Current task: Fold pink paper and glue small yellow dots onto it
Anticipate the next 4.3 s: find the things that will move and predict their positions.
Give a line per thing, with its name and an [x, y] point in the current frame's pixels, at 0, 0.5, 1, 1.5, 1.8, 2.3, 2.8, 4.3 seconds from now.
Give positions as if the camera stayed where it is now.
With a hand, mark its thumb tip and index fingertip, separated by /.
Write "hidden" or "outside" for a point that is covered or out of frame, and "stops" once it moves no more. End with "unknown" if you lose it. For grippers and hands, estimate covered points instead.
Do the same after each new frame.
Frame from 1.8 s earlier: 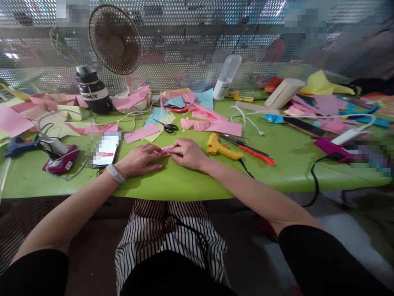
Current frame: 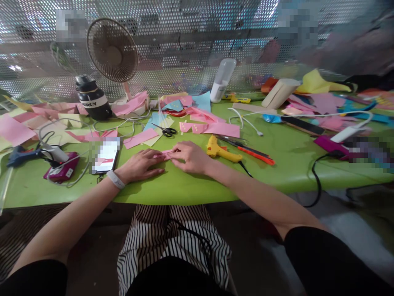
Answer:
right hand: [171, 161]/[167, 158] [169, 172]/[167, 160] [168, 170]/[167, 156] [171, 162]/[170, 152] [172, 167]/[173, 154] [173, 163]/[171, 153] [170, 169]/[169, 156] [169, 172]/[164, 161]

